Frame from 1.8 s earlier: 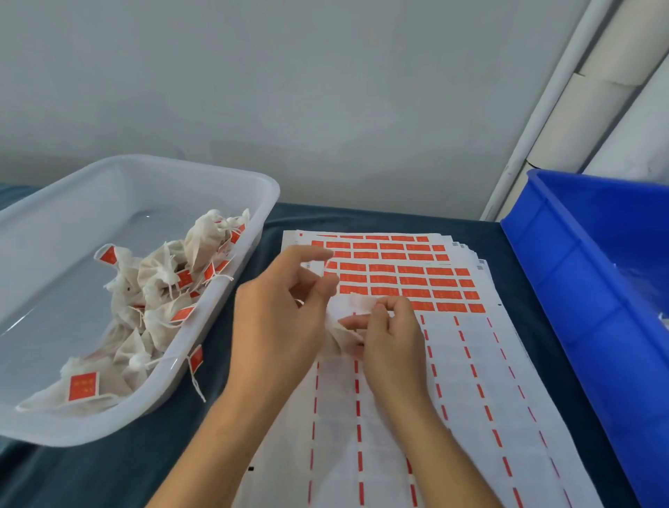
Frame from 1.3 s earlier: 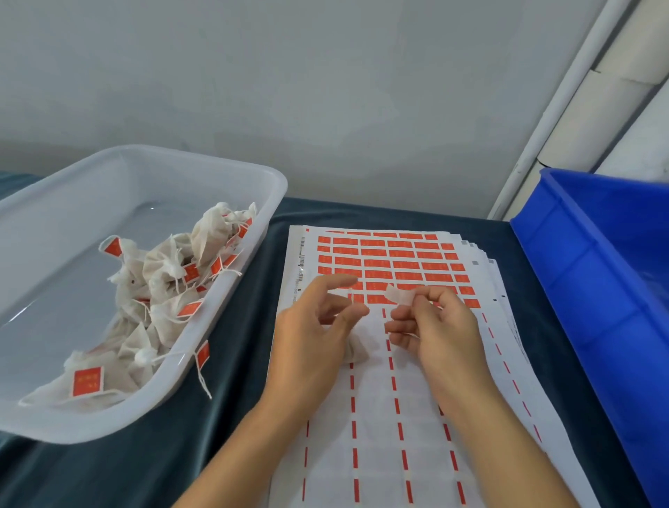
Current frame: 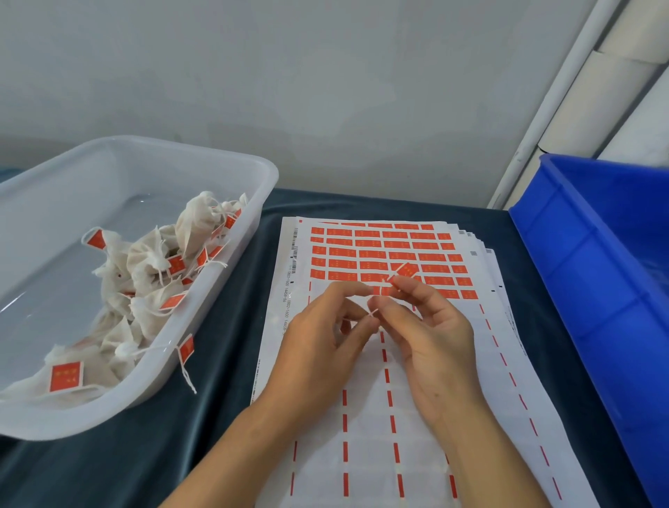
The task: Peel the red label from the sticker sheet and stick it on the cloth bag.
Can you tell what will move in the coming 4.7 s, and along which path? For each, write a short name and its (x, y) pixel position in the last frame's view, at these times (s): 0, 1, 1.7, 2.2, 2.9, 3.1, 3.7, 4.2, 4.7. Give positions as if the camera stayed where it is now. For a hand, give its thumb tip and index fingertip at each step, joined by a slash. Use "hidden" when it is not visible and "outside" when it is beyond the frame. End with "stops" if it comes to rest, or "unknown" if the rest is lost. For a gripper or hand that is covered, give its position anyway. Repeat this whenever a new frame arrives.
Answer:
red label: (403, 273) (419, 279) (376, 308) (376, 307) (357, 298) (349, 294) (355, 298) (356, 297) (365, 299)
left hand: (382, 318)/(380, 288) (351, 303)/(356, 308) (359, 298)/(369, 303) (359, 299)/(375, 305) (349, 292)/(358, 305) (343, 287)/(353, 301) (348, 292)/(356, 306) (349, 288)/(359, 302) (356, 294)/(367, 305)
right hand: (379, 298)/(393, 276) (419, 285)/(424, 273) (381, 302)/(374, 293) (381, 301)/(373, 294) (390, 299)/(385, 287) (379, 309)/(365, 292) (377, 304)/(369, 306) (379, 304)/(372, 307) (369, 303)/(363, 298)

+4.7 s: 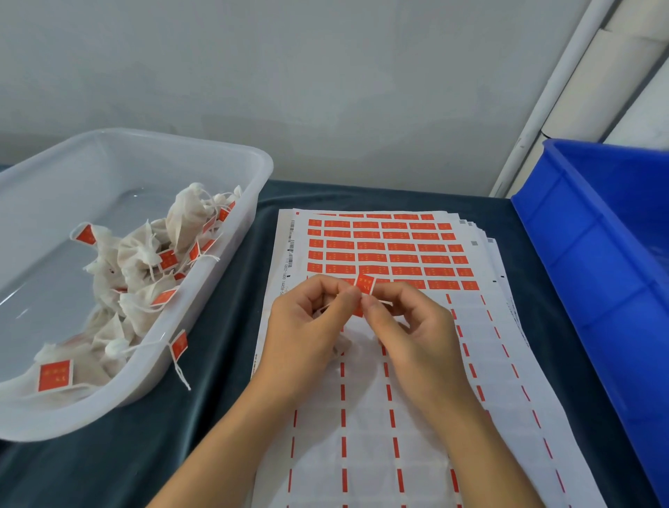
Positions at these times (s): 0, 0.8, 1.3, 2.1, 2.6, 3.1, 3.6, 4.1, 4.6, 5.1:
red label: (363, 291) (378, 300) (372, 306) (369, 310) (369, 310) (367, 305) (367, 312) stops
left hand: (354, 287)/(364, 298) (373, 307)/(379, 296) (368, 299)/(366, 291) (362, 299)/(367, 297) (362, 298)/(366, 297) (359, 297)/(363, 300) (359, 298)/(364, 310) (363, 299)/(371, 307) (360, 296)/(365, 308) (363, 301)/(368, 311)
right hand: (366, 296)/(361, 291) (378, 303)/(371, 309) (388, 292)/(380, 290) (387, 292)/(376, 293) (384, 293)/(375, 294) (365, 309)/(365, 291) (374, 303)/(367, 296) (375, 301)/(367, 301) (376, 303)/(363, 309) (375, 302)/(369, 308)

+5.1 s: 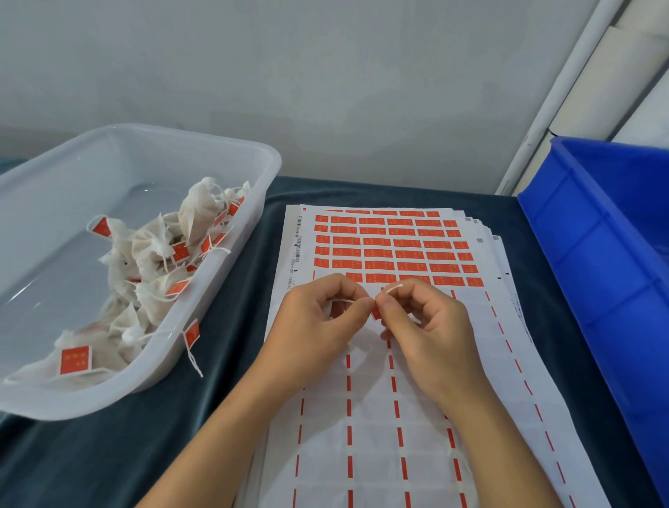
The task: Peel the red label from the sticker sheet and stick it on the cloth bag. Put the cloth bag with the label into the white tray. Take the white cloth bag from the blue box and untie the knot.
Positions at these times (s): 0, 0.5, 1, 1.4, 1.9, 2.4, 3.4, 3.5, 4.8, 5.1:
white cloth bag: (345, 344) (326, 334) (242, 291) (142, 240) (144, 264) (146, 286) stops
red label: (375, 309) (347, 312) hidden hidden hidden (120, 312) stops
white cloth bag: hidden hidden hidden hidden hidden outside outside (668, 270) (656, 149) (450, 189)
left hand: (369, 294)/(374, 304) (328, 312)/(320, 295) (304, 311)/(311, 304) (129, 259)/(132, 245) (181, 274)/(187, 260) (413, 334)/(409, 324) (515, 355)/(509, 300) (523, 360)/(520, 305) (505, 317)/(519, 287) (418, 263)/(408, 237)
right hand: (381, 296)/(375, 301) (348, 311)/(348, 311) (296, 317)/(297, 300) (120, 254)/(83, 225) (204, 266)/(168, 243) (387, 329)/(375, 325) outside (652, 251)/(664, 268) outside (473, 162)/(466, 166)

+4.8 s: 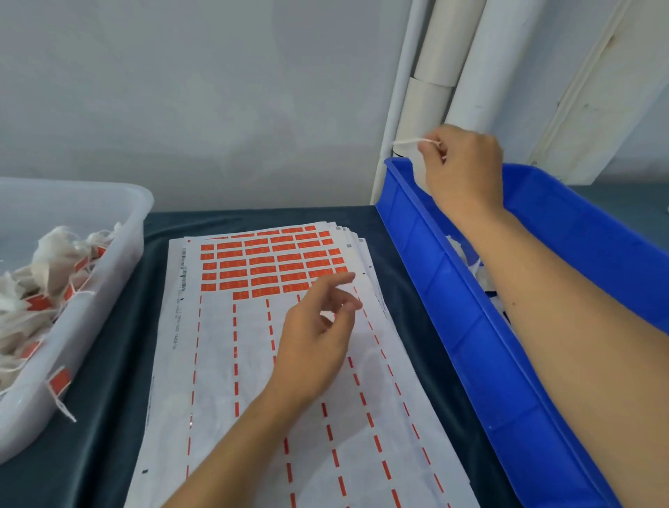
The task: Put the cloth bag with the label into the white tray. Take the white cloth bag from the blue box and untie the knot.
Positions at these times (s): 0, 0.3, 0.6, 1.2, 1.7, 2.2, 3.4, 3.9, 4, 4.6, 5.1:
white cloth bag: (420, 168) (287, 210) (238, 307) (232, 318) (219, 303) (251, 326) (249, 320) (257, 325) (249, 323) (242, 315) (245, 323)
left hand: (349, 300)/(353, 276) (275, 272)/(269, 252) (222, 287)/(228, 291) (229, 288)/(234, 293) (250, 297)/(266, 316) (250, 302)/(278, 326) (249, 300)/(269, 328) (260, 312)/(275, 339) (252, 307)/(267, 335) (245, 293)/(268, 294) (265, 314)/(265, 330)
right hand: (431, 138)/(427, 147) (301, 188)/(299, 191) (244, 286)/(243, 289) (212, 281)/(210, 280) (215, 262)/(211, 265) (282, 225)/(271, 237) (262, 293)/(249, 274) (281, 290)/(277, 294) (277, 292)/(272, 293) (254, 309)/(254, 312) (260, 305)/(257, 304)

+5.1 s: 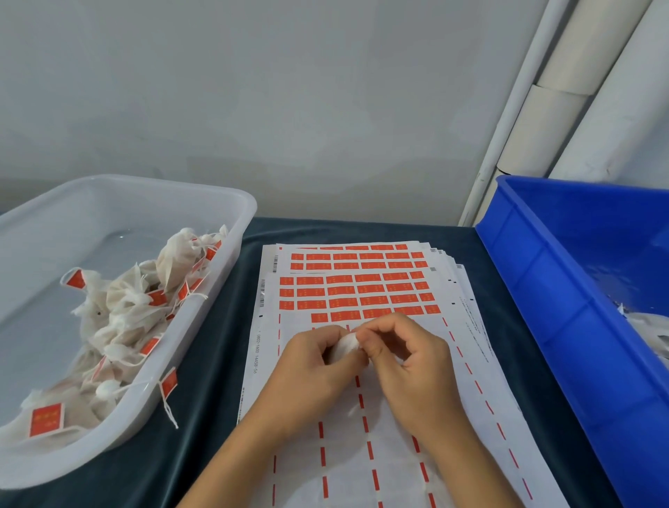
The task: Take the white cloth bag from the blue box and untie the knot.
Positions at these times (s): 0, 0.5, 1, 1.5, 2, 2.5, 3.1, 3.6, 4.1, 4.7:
white cloth bag: (344, 350) (356, 352) (339, 335) (335, 339) (346, 335) (339, 334) (341, 343) (348, 339) (345, 344) (346, 367)
left hand: (364, 342)/(362, 360) (369, 343)/(379, 342) (352, 319)/(357, 323) (350, 328)/(362, 336) (357, 322)/(370, 348) (353, 319)/(368, 341) (356, 334)/(370, 352) (363, 331)/(376, 312) (362, 328)/(375, 333) (357, 328)/(370, 345)
right hand: (364, 333)/(358, 331) (379, 323)/(370, 323) (357, 334)/(350, 328) (359, 331)/(355, 322) (366, 327)/(370, 319) (357, 340)/(361, 329) (358, 348)/(369, 345) (374, 333)/(375, 342) (401, 320)/(390, 323) (398, 313)/(383, 300)

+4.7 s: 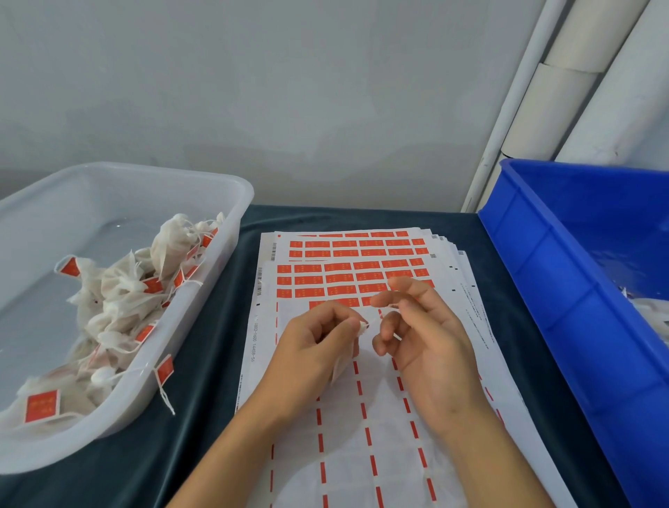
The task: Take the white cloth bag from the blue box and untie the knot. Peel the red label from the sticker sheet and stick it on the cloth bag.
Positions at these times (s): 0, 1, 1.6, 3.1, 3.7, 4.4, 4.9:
white cloth bag: (344, 354) (353, 354) (335, 351) (285, 321) stops
left hand: (355, 315)/(369, 331) (365, 324)/(381, 341) (363, 323)/(375, 339) (278, 292)/(283, 306) stops
right hand: (397, 299)/(382, 286) (388, 299)/(390, 348) (418, 289)/(413, 343) (296, 298)/(321, 290) (304, 290)/(320, 299) (297, 291)/(317, 297) (298, 292)/(312, 295)

